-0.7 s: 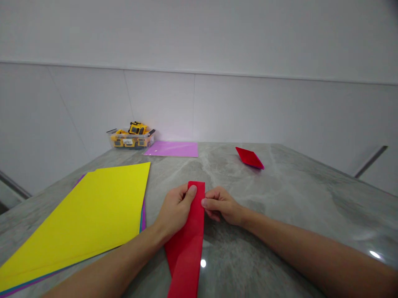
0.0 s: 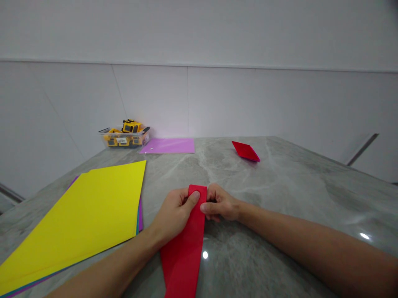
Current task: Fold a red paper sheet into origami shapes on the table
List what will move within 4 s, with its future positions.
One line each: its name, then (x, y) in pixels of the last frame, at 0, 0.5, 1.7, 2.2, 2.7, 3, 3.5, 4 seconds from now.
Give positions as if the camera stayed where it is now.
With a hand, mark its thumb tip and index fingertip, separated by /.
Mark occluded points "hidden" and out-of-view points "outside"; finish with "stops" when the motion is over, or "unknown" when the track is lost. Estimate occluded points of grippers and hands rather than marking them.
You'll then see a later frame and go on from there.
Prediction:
red paper folded into a hat shape: (186, 247) (182, 250) (188, 253) (192, 272) (192, 245) (186, 233) (156, 206) (207, 238)
left hand: (204, 192)/(209, 211) (201, 195)/(205, 211) (200, 192)/(196, 205) (202, 198)/(193, 210) (180, 179)/(176, 190) (173, 174)/(170, 185) (140, 160)/(138, 167) (187, 177)/(181, 191)
right hand: (201, 210)/(210, 218) (197, 201)/(211, 212) (195, 199)/(214, 212) (188, 220)/(212, 231) (184, 210)/(202, 223) (184, 210)/(205, 219) (197, 238)/(210, 234) (193, 196)/(201, 210)

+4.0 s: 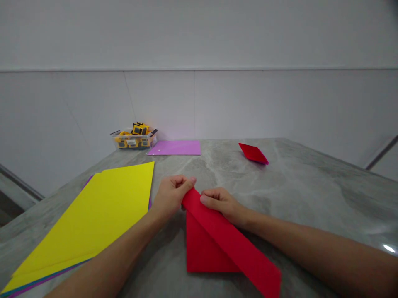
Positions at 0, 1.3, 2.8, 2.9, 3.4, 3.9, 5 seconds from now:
red paper folded into a hat shape: (216, 240) (239, 266) (202, 236) (195, 230) (177, 215) (169, 210) (205, 224)
left hand: (196, 179)/(190, 193) (207, 205)/(189, 219) (203, 179)/(199, 182) (199, 177)/(196, 181) (181, 168)/(181, 173) (172, 163)/(173, 168) (207, 190)/(198, 208)
right hand: (202, 198)/(210, 212) (196, 220)/(216, 223) (190, 210)/(213, 218) (190, 210)/(213, 219) (190, 217)/(217, 221) (196, 225)/(224, 226) (204, 189)/(203, 198)

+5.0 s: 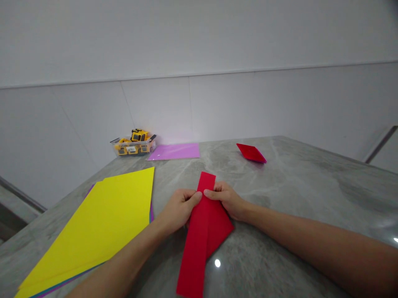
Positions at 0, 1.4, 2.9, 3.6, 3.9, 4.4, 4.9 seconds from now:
red paper folded into a hat shape: (205, 225) (219, 234) (230, 206) (220, 200) (231, 202) (229, 206) (220, 175)
left hand: (206, 191)/(198, 210) (222, 212)/(208, 224) (221, 213)/(208, 227) (207, 195)/(197, 211) (217, 208)/(207, 227) (217, 210)/(209, 234) (199, 196)/(202, 216)
right hand: (203, 191)/(203, 199) (203, 187)/(214, 200) (216, 169)/(225, 182) (215, 169)/(221, 181) (202, 183)/(214, 194) (216, 171)/(228, 187) (249, 148)/(252, 165)

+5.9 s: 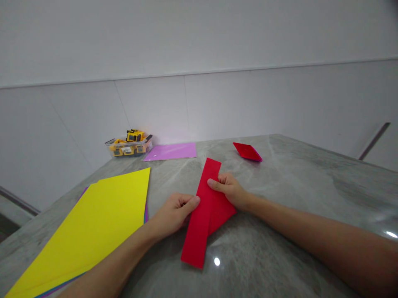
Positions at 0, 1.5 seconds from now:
red paper folded into a hat shape: (210, 207) (214, 187)
left hand: (203, 199)/(194, 218) (198, 208)/(188, 218)
right hand: (208, 181)/(208, 193) (215, 167)/(215, 177)

